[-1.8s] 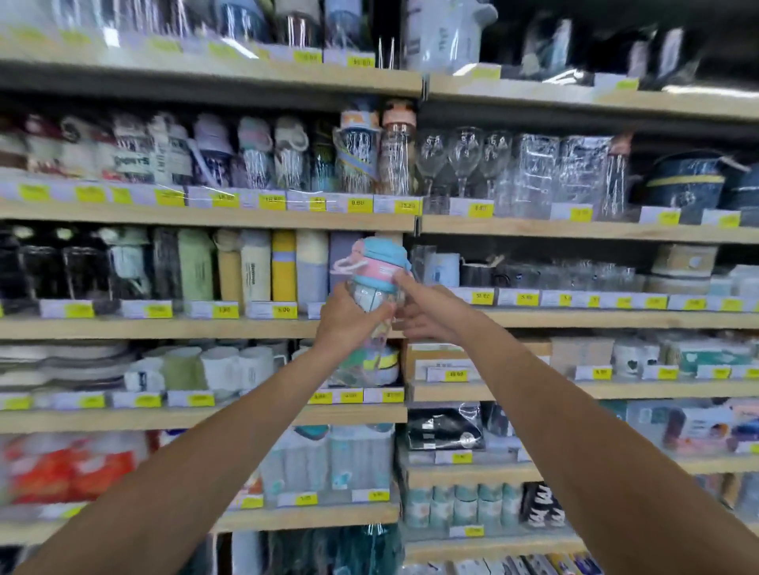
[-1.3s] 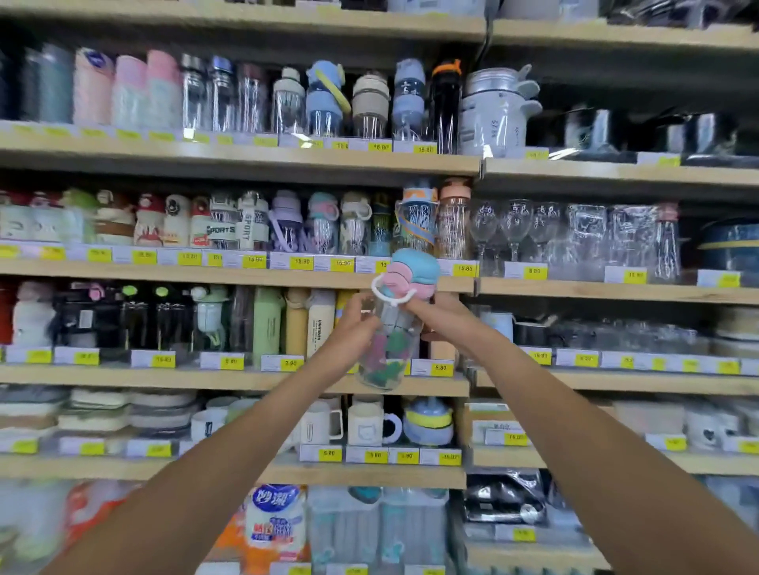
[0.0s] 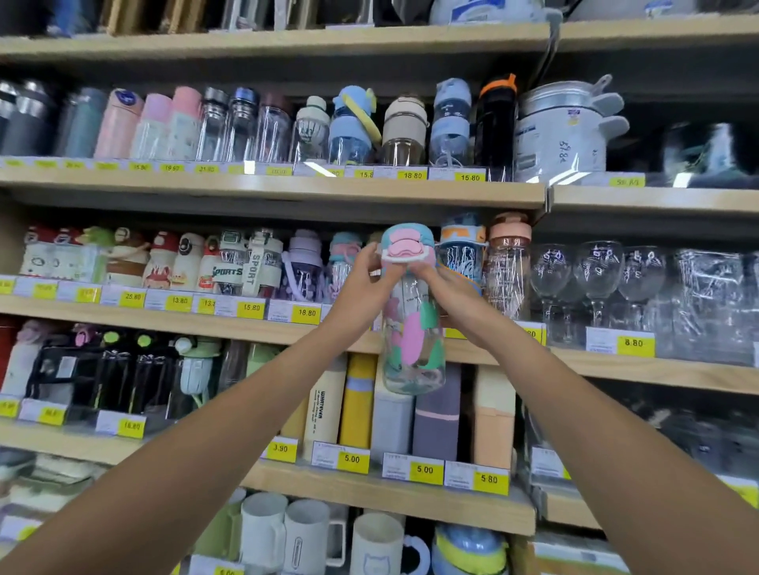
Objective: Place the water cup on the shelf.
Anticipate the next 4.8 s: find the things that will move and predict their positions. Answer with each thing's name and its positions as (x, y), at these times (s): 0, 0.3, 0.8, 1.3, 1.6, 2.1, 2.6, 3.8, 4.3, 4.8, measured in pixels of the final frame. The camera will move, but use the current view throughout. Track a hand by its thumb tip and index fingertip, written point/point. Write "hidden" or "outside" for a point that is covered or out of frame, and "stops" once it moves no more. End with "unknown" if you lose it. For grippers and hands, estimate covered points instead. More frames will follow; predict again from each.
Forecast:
clear patterned bottle with pink and blue lid: (412, 311) (410, 309) (400, 305) (376, 273) (351, 257) (366, 254) (399, 261) (411, 266) stops
left hand: (402, 261)/(397, 246) (397, 237)/(402, 244) (366, 227)/(378, 243) (358, 236)/(373, 245) (350, 245)/(356, 241) (389, 261)/(365, 248) (424, 257)/(395, 243) (423, 258)/(396, 250) (422, 277)/(389, 253) (425, 282)/(393, 256)
right hand: (404, 263)/(400, 275) (397, 264)/(395, 274) (384, 260)/(385, 275) (356, 244)/(373, 244) (330, 249)/(347, 226) (431, 261)/(447, 239) (434, 286)/(473, 251) (439, 291)/(479, 254) (441, 300)/(474, 263) (444, 304)/(470, 271)

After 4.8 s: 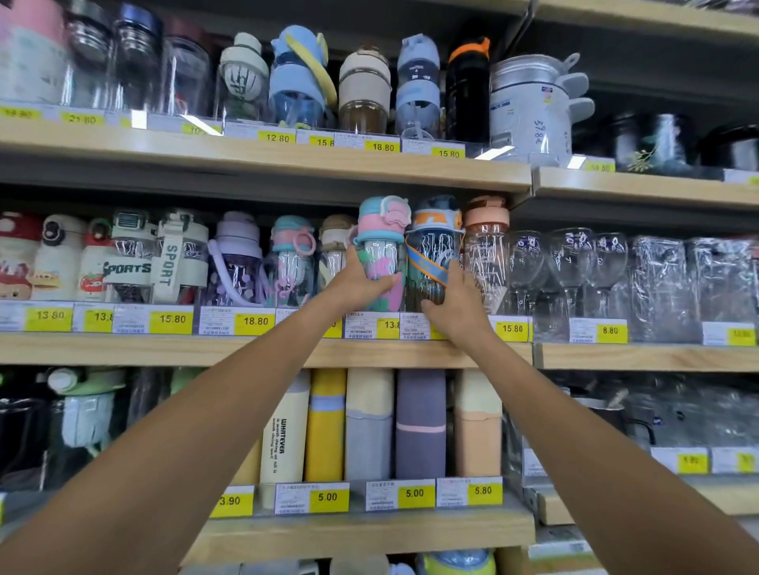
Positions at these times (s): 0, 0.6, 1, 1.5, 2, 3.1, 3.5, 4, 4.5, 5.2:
left hand: (402, 276)/(357, 245) (408, 273)/(364, 251) (397, 273)/(359, 262) (399, 286)/(362, 264) (462, 316)/(461, 298) unknown
right hand: (424, 301)/(449, 262) (427, 300)/(453, 261) (424, 298)/(451, 266) (424, 298)/(450, 265) (498, 316)/(496, 303) unknown

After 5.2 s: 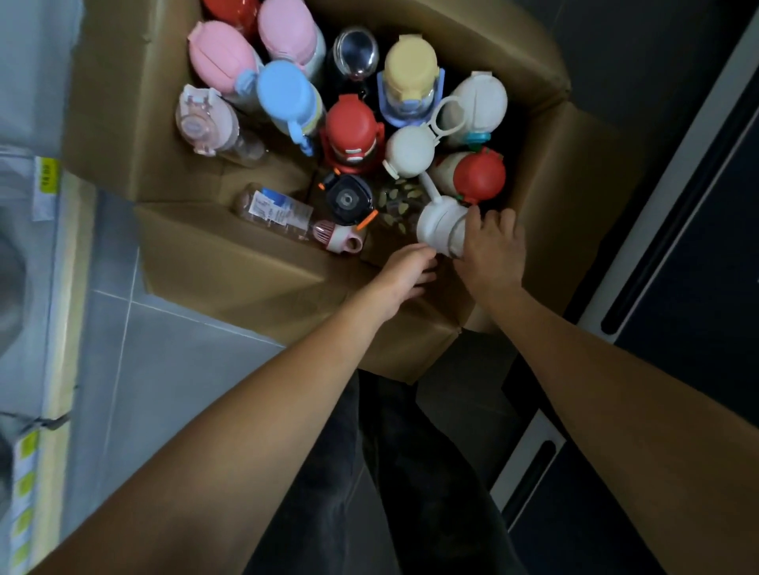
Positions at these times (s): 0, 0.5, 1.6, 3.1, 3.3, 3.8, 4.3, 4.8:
clear dotted bottle with white lid and strap: (427, 218) (412, 264) hidden hidden hidden hidden hidden hidden
left hand: (432, 252)/(429, 245) (397, 281)/(386, 234) unknown
right hand: (457, 256)/(477, 203) (420, 297)/(458, 257) unknown

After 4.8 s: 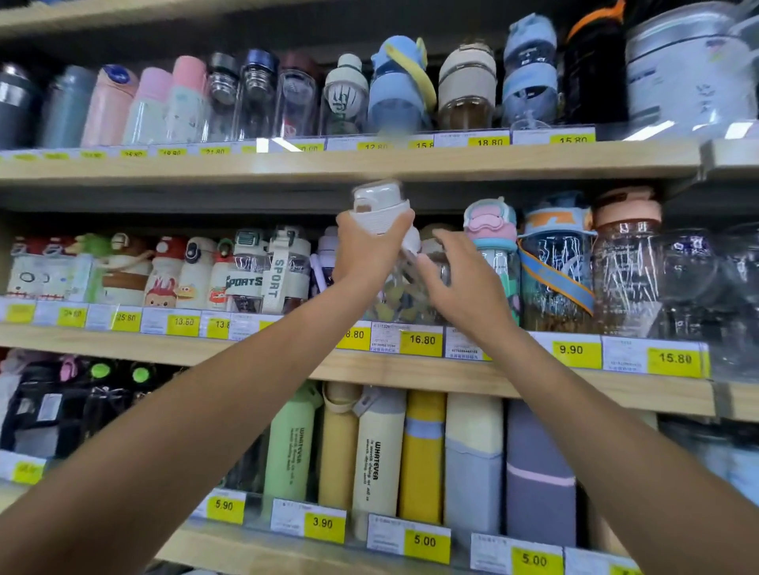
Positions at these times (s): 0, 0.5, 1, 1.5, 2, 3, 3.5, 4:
clear dotted bottle with white lid and strap: (391, 255) (393, 258) (425, 262) (417, 263) (411, 264) (405, 262) (398, 262) (420, 268)
left hand: (411, 211)/(366, 216) (410, 201)/(356, 216) (447, 225)/(404, 228) (434, 263)/(383, 253) (431, 261)/(376, 257) (434, 278)/(378, 255) (434, 322)/(390, 274) (703, 551)/(669, 512)
right hand: (417, 257)/(429, 235) (461, 275)/(505, 227) (474, 280)/(504, 241) (471, 285)/(502, 241) (471, 284)/(502, 241) (469, 292)/(497, 247) (487, 328)/(492, 315) outside

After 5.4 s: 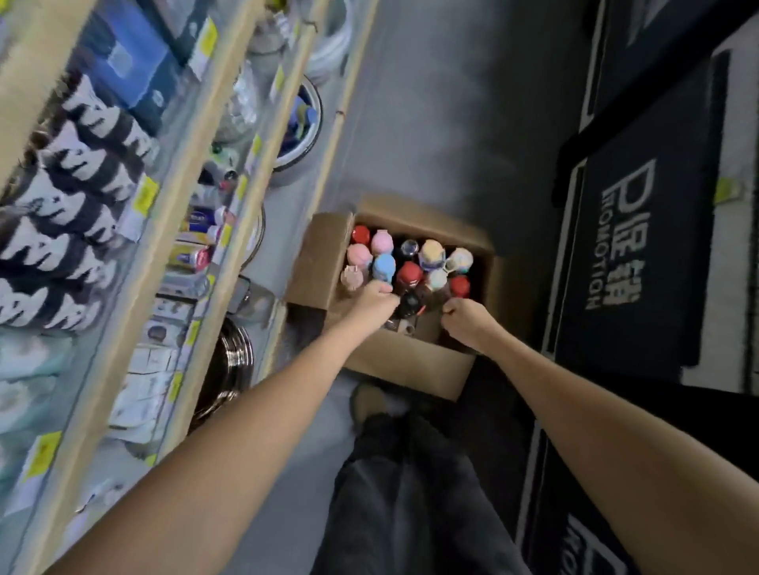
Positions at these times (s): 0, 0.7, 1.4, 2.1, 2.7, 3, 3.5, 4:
black and orange sports bottle: (410, 305) (410, 305) (417, 309) (410, 296) (308, 422) outside hidden hidden
left hand: (399, 302)/(400, 297) (411, 301)/(396, 301) (409, 296)/(413, 295) (404, 317)/(397, 271) (351, 405)/(275, 329) unknown
right hand: (444, 314)/(441, 317) (422, 310)/(424, 311) (419, 301)/(416, 306) (408, 275)/(410, 287) (269, 309)/(304, 346) unknown

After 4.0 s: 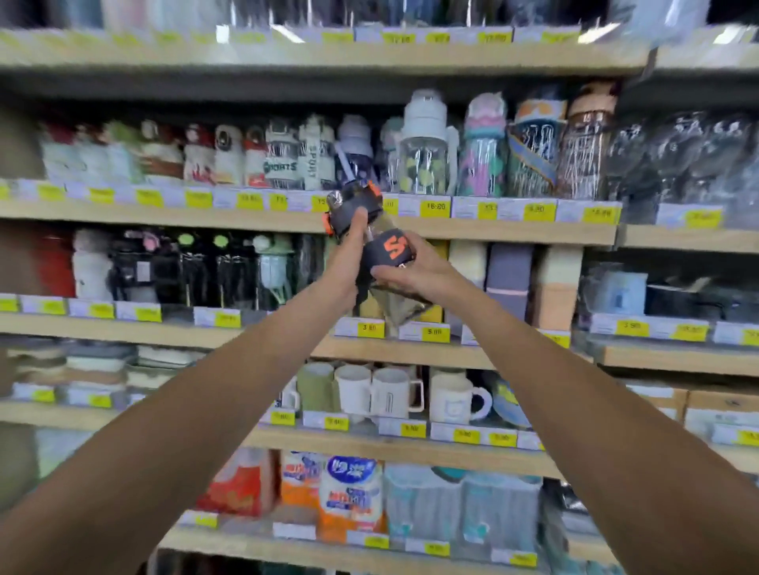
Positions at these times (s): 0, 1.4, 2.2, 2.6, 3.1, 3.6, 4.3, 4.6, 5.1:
black and orange sports bottle: (378, 253) (373, 137) (376, 149) (374, 147) (370, 146) hidden hidden hidden hidden
left hand: (370, 204)/(375, 233) (396, 147)/(351, 115) (388, 154)/(363, 149) (368, 143)/(362, 136) (435, 239)/(437, 221) (674, 455)/(669, 436) outside outside outside
right hand: (377, 276)/(388, 248) (410, 161)/(442, 124) (404, 171)/(447, 139) (408, 179)/(434, 155) (472, 240)/(473, 225) (729, 478)/(722, 471) outside outside outside

